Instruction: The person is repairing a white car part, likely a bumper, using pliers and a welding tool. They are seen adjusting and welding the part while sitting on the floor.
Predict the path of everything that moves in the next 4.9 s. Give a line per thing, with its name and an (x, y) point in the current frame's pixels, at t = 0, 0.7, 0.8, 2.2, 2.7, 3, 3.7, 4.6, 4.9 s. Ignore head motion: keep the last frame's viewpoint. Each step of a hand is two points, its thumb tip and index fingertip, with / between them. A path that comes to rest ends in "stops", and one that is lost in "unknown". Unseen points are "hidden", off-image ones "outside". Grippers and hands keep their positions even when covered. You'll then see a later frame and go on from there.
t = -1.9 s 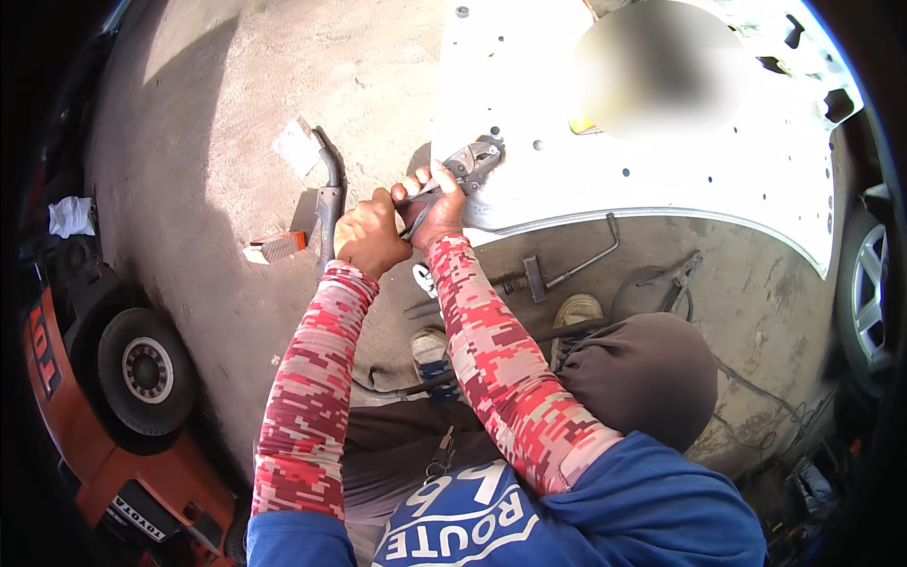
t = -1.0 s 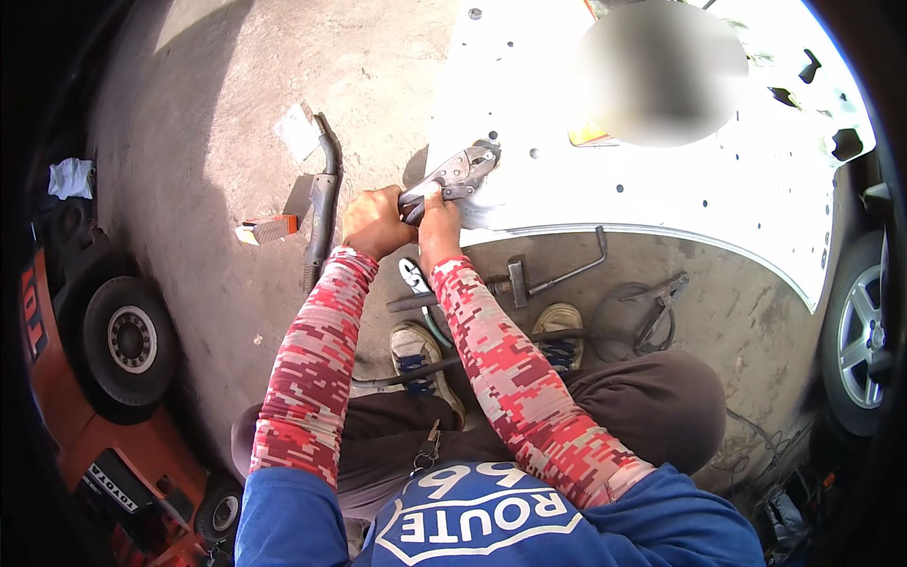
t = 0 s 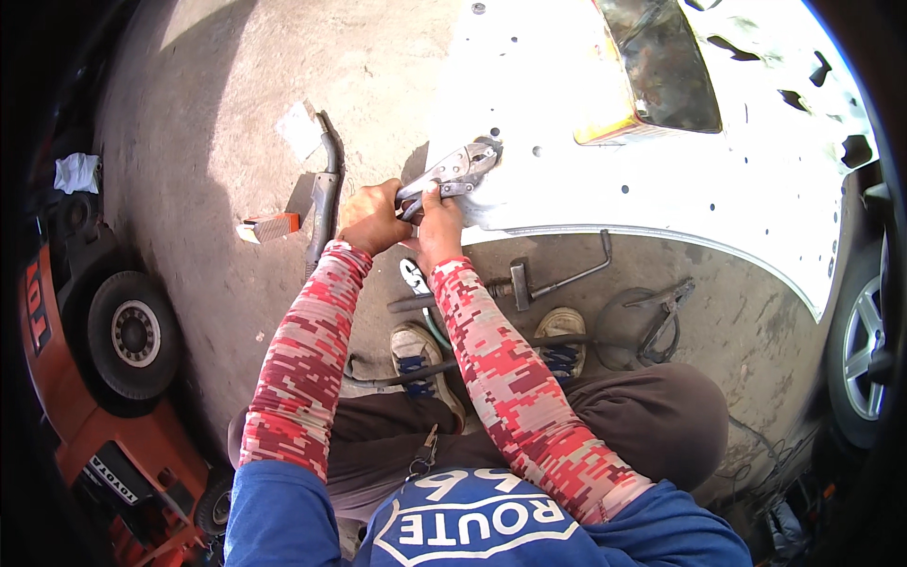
metal locking pliers: (451, 173) (445, 169) (445, 170) (418, 193) stops
left hand: (411, 225)/(398, 203) (403, 208)/(391, 182) (401, 208)/(389, 178) (397, 219)/(381, 206) (397, 219)/(382, 204) (400, 222)/(385, 208) (395, 217)/(381, 203) (402, 227)/(386, 219) (396, 221)/(381, 210)
right hand: (429, 185)/(414, 190) (412, 192)/(406, 211) (429, 237)/(444, 253) (613, 228)/(666, 166) (613, 225)/(667, 164) unknown

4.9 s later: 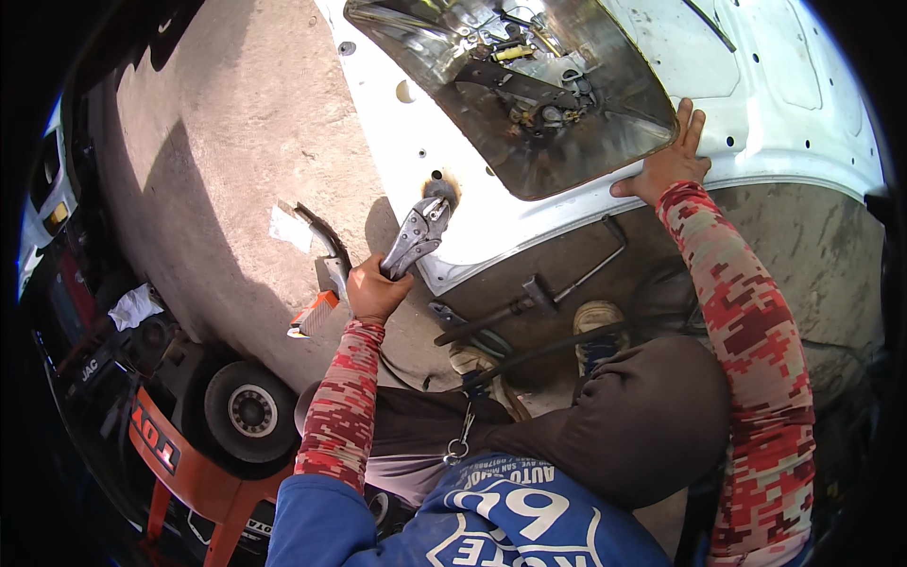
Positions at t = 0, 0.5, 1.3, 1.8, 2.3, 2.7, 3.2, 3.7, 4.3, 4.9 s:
metal locking pliers: (415, 237) (415, 238) (420, 241) (409, 236) (411, 235) (410, 235) (412, 234) (426, 227) (437, 210) (460, 213)
left hand: (407, 272)/(392, 266) (409, 273)/(393, 268) (425, 278)/(412, 273) (403, 270)/(387, 264) (408, 271)/(392, 267) (406, 272)/(389, 267) (410, 272)/(393, 266) (420, 268)/(405, 261) (434, 254)/(409, 238) (447, 258)/(434, 243)

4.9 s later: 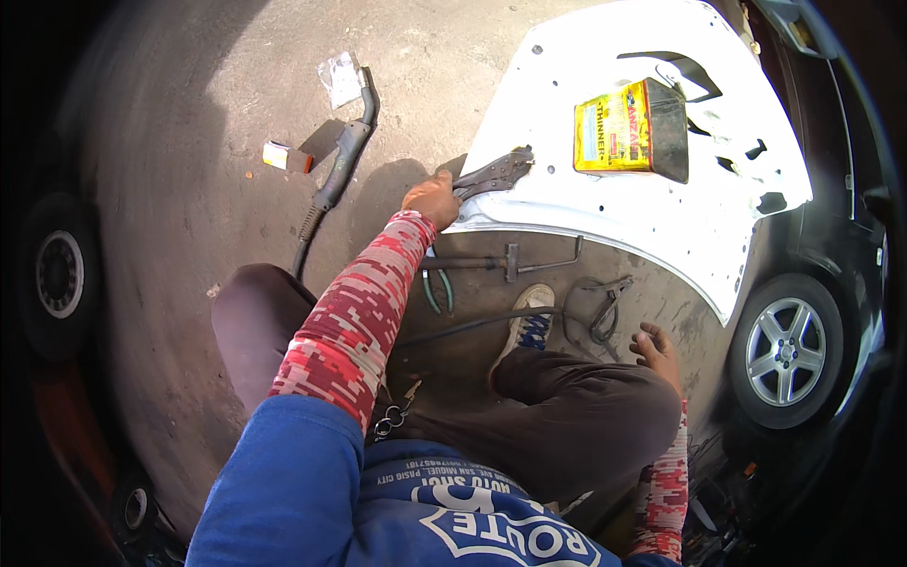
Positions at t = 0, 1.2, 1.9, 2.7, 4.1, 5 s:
metal locking pliers: (490, 176) (479, 196) (485, 197) (477, 186) (490, 188) (487, 186)
left hand: (454, 199)/(441, 184) (434, 227)/(424, 212) (447, 240)/(434, 232) (425, 205)/(423, 193) (431, 224)/(414, 217) (435, 216)/(418, 219)
right hand: (637, 336)/(638, 327) (439, 186)/(442, 209) (441, 205)/(464, 227) (451, 176)/(438, 186) (458, 191)/(474, 224) (468, 183)/(476, 218)

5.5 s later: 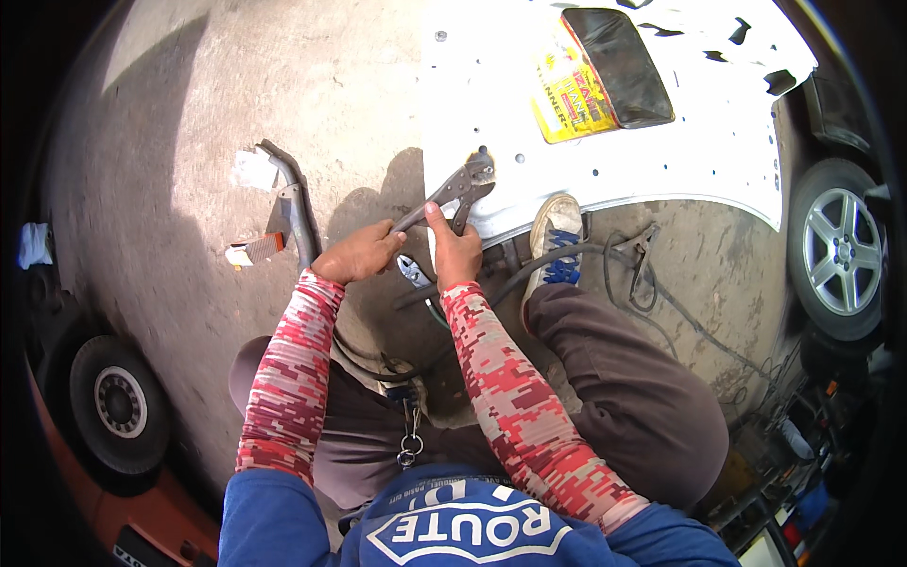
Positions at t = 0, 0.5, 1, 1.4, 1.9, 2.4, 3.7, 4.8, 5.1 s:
metal locking pliers: (453, 190) (367, 228) (332, 243) (330, 239) (358, 250) (414, 185) (455, 198) stops
left hand: (404, 235)/(393, 249) (348, 248)/(336, 257) (298, 202)/(295, 239) (298, 198)/(293, 231) (331, 216)/(328, 237) (364, 187)/(361, 213) (423, 226)/(425, 219) (406, 248)/(405, 263) (399, 251)/(388, 249)
right hand: (430, 204)/(440, 227) (362, 235)/(398, 205) (320, 253)/(349, 251) (326, 247)/(342, 232) (347, 257)/(348, 233) (437, 203)/(459, 210) (437, 186)/(431, 194) (421, 198)/(461, 222) (422, 195)/(467, 222)

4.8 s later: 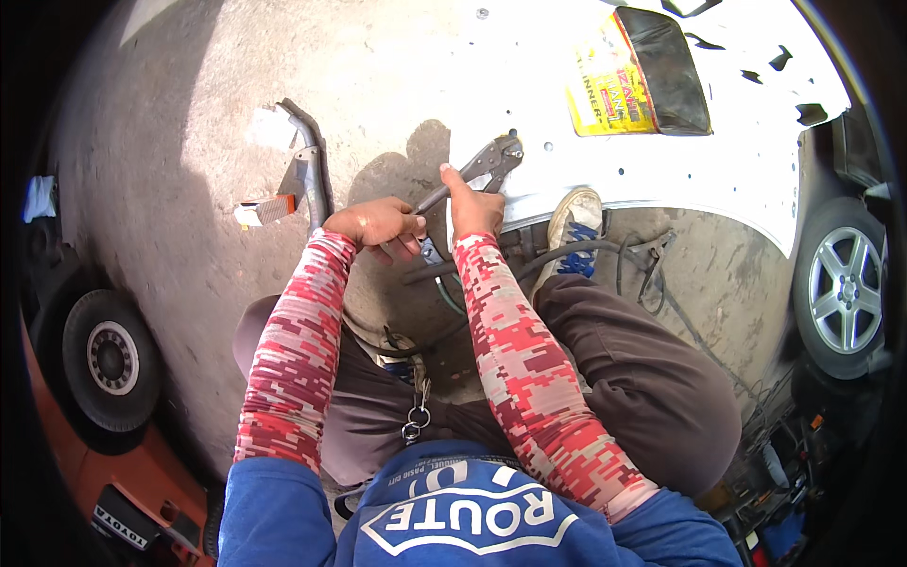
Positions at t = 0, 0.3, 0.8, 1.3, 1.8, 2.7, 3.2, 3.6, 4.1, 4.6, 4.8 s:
metal locking pliers: (475, 173) (478, 170) (408, 156) (396, 228) (688, 238) (752, 285) (737, 276) (617, 236) (497, 250) (474, 181) (473, 179)
metal-handled hammer: (446, 268) (446, 268) (446, 268) (446, 268) (446, 268) (506, 184) (497, 169) (487, 264) (474, 315) stops
left hand: (424, 217)/(420, 232) (416, 220)/(404, 218) (390, 166)/(373, 170) (387, 190)/(384, 190) (472, 202)/(464, 195) (499, 198)/(481, 193) (491, 174)/(473, 172) (493, 262)/(486, 272) (472, 271)/(454, 274) (441, 223)/(428, 227) (436, 218)/(424, 220)
right hand: (444, 169)/(480, 199) (447, 166)/(487, 199) (400, 171)/(410, 185) (392, 243)/(416, 202) (667, 211)/(661, 220) (801, 266)/(776, 251) (775, 261)/(728, 239) (613, 242)/(613, 215) (498, 272)/(491, 237) (470, 218)/(447, 209) (465, 213)/(440, 197)

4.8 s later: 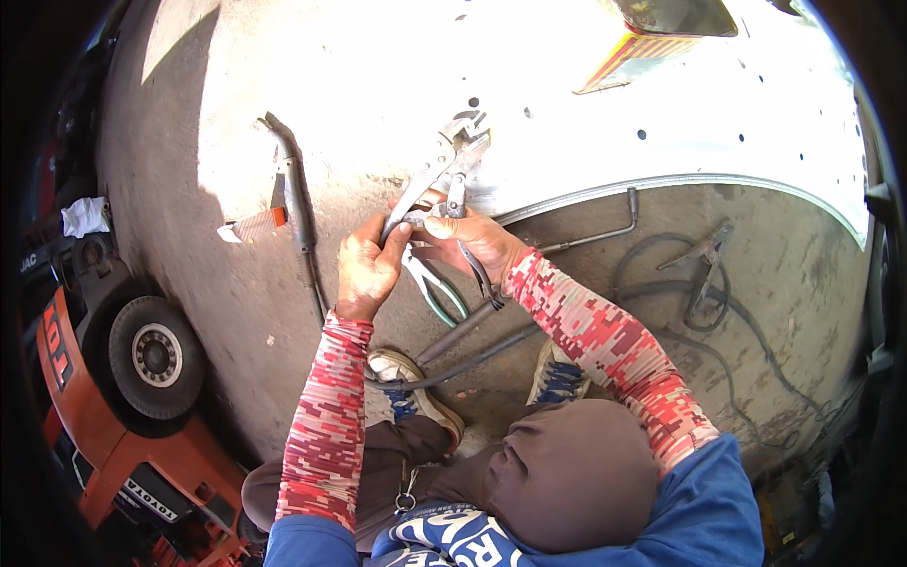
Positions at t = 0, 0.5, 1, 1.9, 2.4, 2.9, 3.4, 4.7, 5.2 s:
metal locking pliers: (442, 173) (449, 171) (440, 172) (408, 281) (426, 320) (442, 308) (439, 233) (442, 171) (439, 170)
left hand: (403, 225)/(397, 227) (414, 213)/(411, 203) (381, 245)/(387, 255) (347, 319)/(332, 350) (363, 353)/(351, 362) (383, 353)/(370, 355) (419, 264)/(413, 260) (412, 209)/(413, 202) (405, 207)/(405, 201)
right hand: (423, 216)/(401, 200) (436, 174)/(413, 176) (424, 188)/(409, 170) (403, 299)/(422, 255) (431, 325)/(428, 299) (444, 315)/(438, 285) (444, 263)/(451, 213) (427, 176)/(401, 170) (420, 178)/(399, 172)

